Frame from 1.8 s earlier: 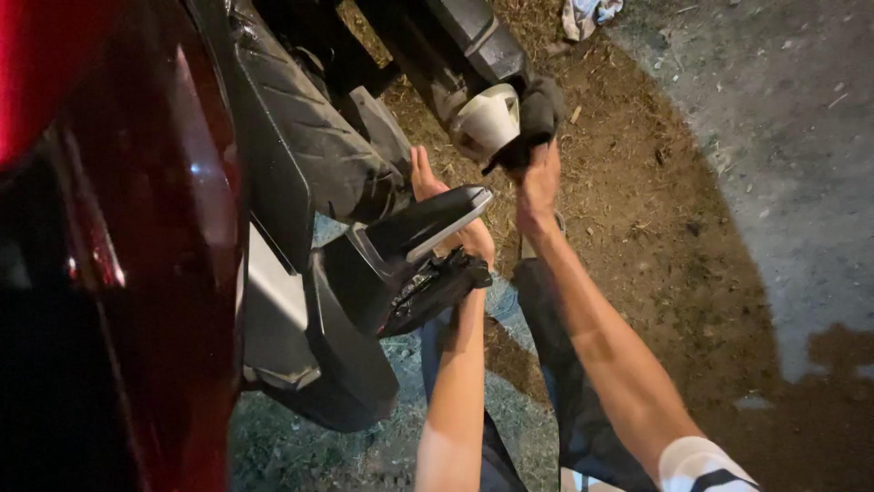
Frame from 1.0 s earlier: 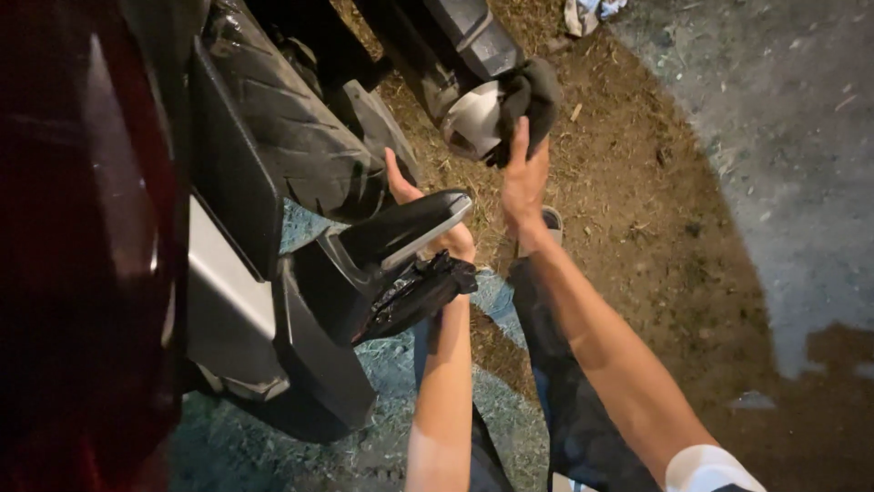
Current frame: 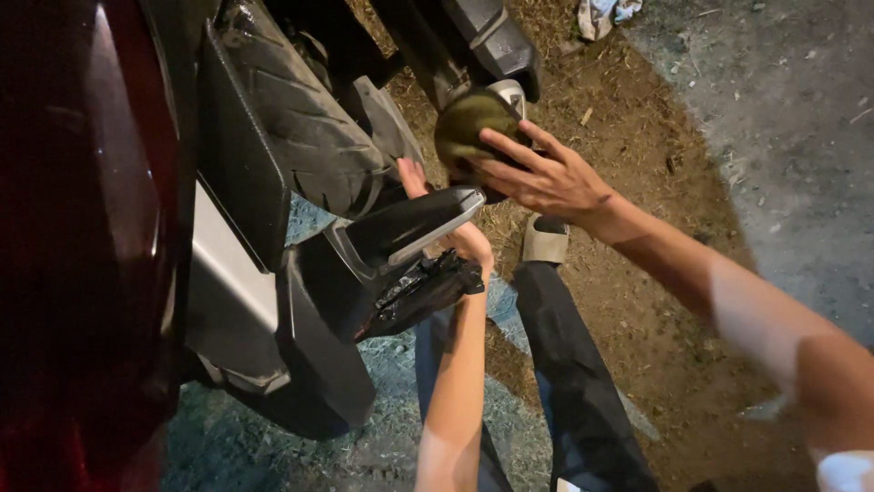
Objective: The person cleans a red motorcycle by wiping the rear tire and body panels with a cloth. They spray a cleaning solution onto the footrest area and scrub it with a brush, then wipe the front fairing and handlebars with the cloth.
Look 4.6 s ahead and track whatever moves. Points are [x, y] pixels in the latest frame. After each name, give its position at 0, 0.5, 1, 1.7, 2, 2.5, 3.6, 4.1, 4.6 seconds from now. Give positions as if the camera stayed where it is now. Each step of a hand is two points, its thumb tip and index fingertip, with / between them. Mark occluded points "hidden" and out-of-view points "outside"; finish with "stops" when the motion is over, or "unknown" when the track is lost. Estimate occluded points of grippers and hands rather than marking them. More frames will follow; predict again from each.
olive and dark gray cloth: [474, 133] [425, 43] [554, 111] outside outside outside outside outside [448, 2]
left hand: [442, 193]/[400, 164] [430, 196]/[407, 170] [468, 198]/[434, 163] [505, 66]/[454, 44] outside outside outside outside [492, 50]/[439, 23]
right hand: [524, 186]/[474, 175] [444, 111]/[431, 75] [579, 149]/[553, 129] outside outside outside outside outside [472, 63]/[452, 16]

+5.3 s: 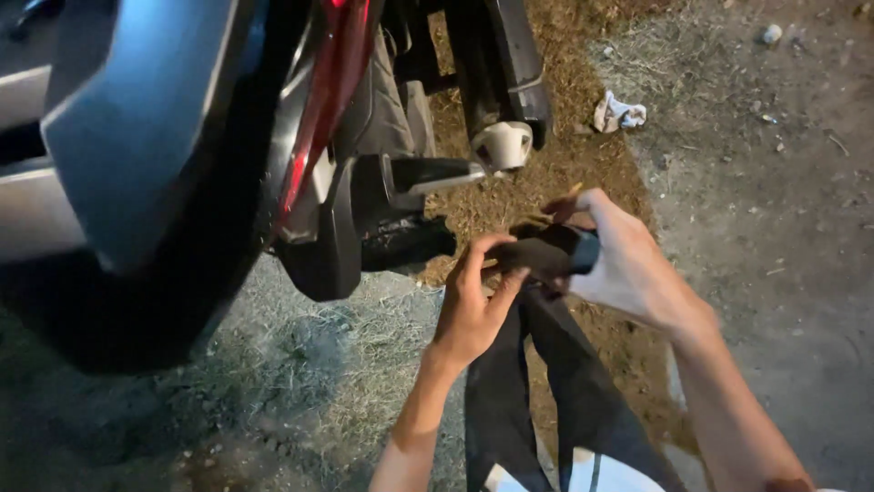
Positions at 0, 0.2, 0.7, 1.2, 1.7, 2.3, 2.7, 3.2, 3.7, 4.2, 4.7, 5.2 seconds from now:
olive and dark gray cloth: [546, 251] [544, 287] [333, 314] [289, 338] [185, 167] outside hidden hidden hidden hidden outside outside
left hand: [521, 269]/[509, 239] [495, 287]/[483, 267] [281, 327]/[246, 314] [249, 299]/[220, 264] [93, 187]/[81, 164] [54, 0]/outside outside outside [162, 28]/[184, 12] outside outside outside
right hand: [543, 272]/[560, 214] [561, 314]/[562, 247] [363, 319]/[398, 294] [311, 318]/[318, 293] [163, 253]/[174, 229] [91, 49]/outside [180, 59]/[196, 38] outside [167, 39]/[195, 29] outside outside outside

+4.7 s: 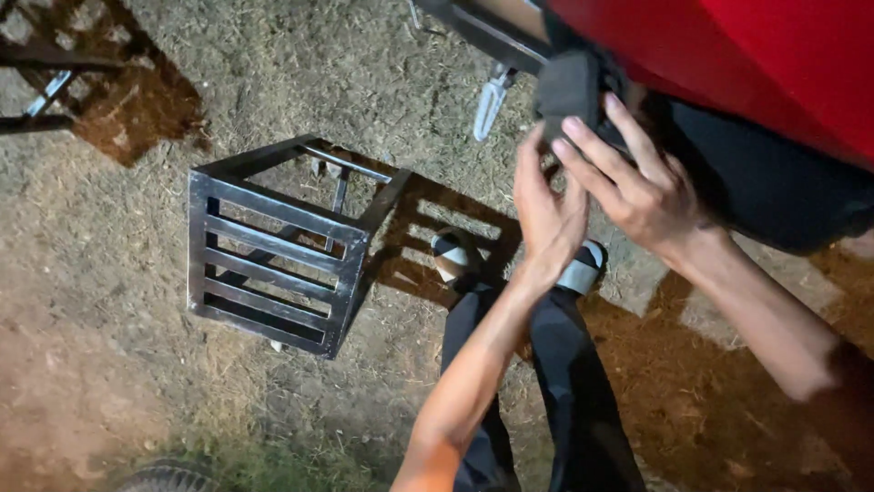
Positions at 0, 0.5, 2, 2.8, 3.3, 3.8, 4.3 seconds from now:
olive and dark gray cloth: [574, 93] outside outside outside outside outside outside
left hand: [583, 149]/[557, 118] [448, 9]/outside outside outside outside outside outside
right hand: [594, 161]/[563, 141] [498, 78]/[479, 19] outside outside outside outside outside

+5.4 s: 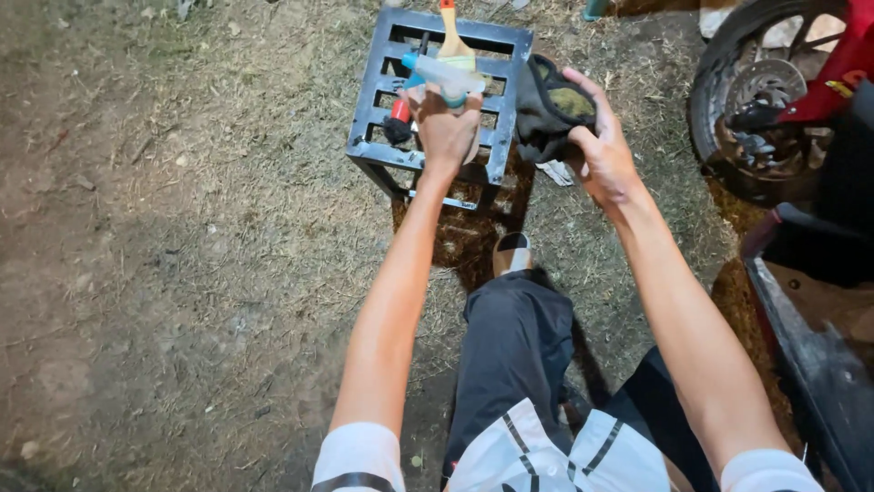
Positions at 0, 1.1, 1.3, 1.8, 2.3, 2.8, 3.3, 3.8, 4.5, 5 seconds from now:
olive and dark gray cloth: [553, 109] [642, 200] [707, 258] outside outside outside outside outside outside outside
translucent spray bottle with blue nozzle: [451, 98] [540, 190] [605, 232] [759, 365] [777, 363] [728, 376] [755, 366] [751, 344] [744, 354] [714, 358]
left hand: [477, 94]/[453, 86] [555, 165]/[575, 135] [635, 211]/[664, 185] [868, 354]/[871, 347] [861, 353]/[855, 348] [813, 358]/[807, 354] [841, 348]/[833, 350] [838, 322]/[825, 321] [801, 324]/[791, 318] [795, 334]/[774, 332]
right hand: [566, 139]/[566, 74] [638, 241]/[653, 185] [703, 282]/[727, 238] outside outside outside outside outside outside outside

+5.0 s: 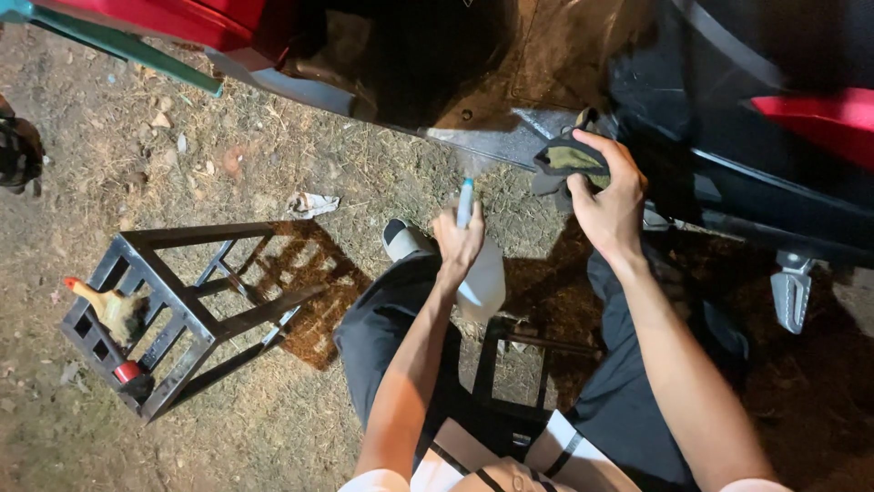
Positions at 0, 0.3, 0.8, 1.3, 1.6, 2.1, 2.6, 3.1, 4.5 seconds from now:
olive and dark gray cloth: [569, 164] [574, 164] [581, 162] [580, 161] [582, 165] [582, 212] [602, 242] [423, 268] [104, 322]
translucent spray bottle with blue nozzle: [477, 262] [471, 258] [478, 249] [479, 251] [479, 259] [463, 293] [447, 324] [328, 356] [77, 402]
left hand: [473, 202]/[471, 208] [476, 198]/[472, 205] [485, 193]/[482, 199] [489, 196]/[488, 198] [492, 202]/[489, 200] [473, 246]/[466, 244] [450, 289]/[443, 284] [264, 347]/[271, 340] [69, 414]/outside
right hand: [579, 175]/[579, 136] [583, 174]/[584, 134] [589, 172]/[591, 131] [589, 172]/[591, 133] [590, 174]/[598, 136] [595, 203]/[610, 179] [625, 242]/[633, 211] [433, 266]/[424, 238] [110, 317]/[86, 306]

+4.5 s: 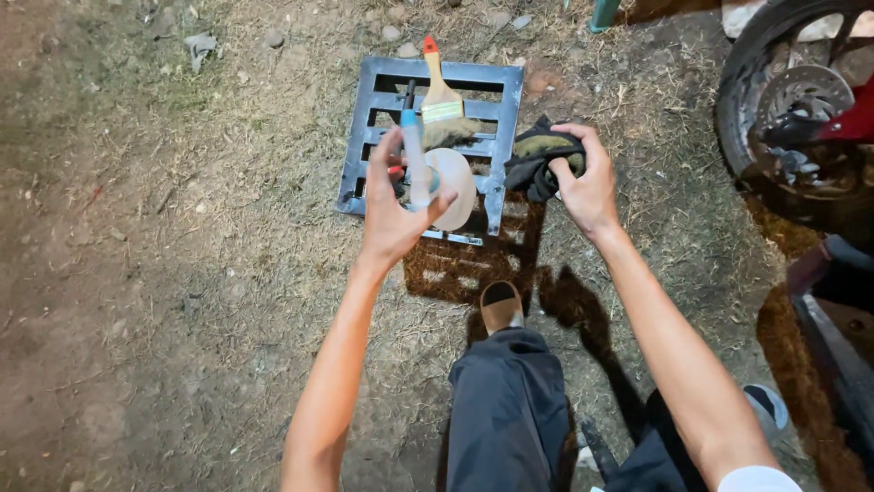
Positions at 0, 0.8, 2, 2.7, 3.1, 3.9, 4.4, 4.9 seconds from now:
olive and dark gray cloth: [544, 157] [539, 199] outside outside outside outside outside outside
black detailing brush with red collar: [397, 161] [374, 178] [853, 387] outside outside outside [859, 303] [871, 304]
left hand: [449, 196]/[390, 128] [383, 165]/[363, 156] [826, 355]/[822, 355] [852, 339]/[867, 325] outside outside [832, 318]/[807, 314] [835, 323]/[837, 311]
right hand: [556, 161]/[557, 131] [552, 203]/[549, 169] outside outside outside outside outside outside

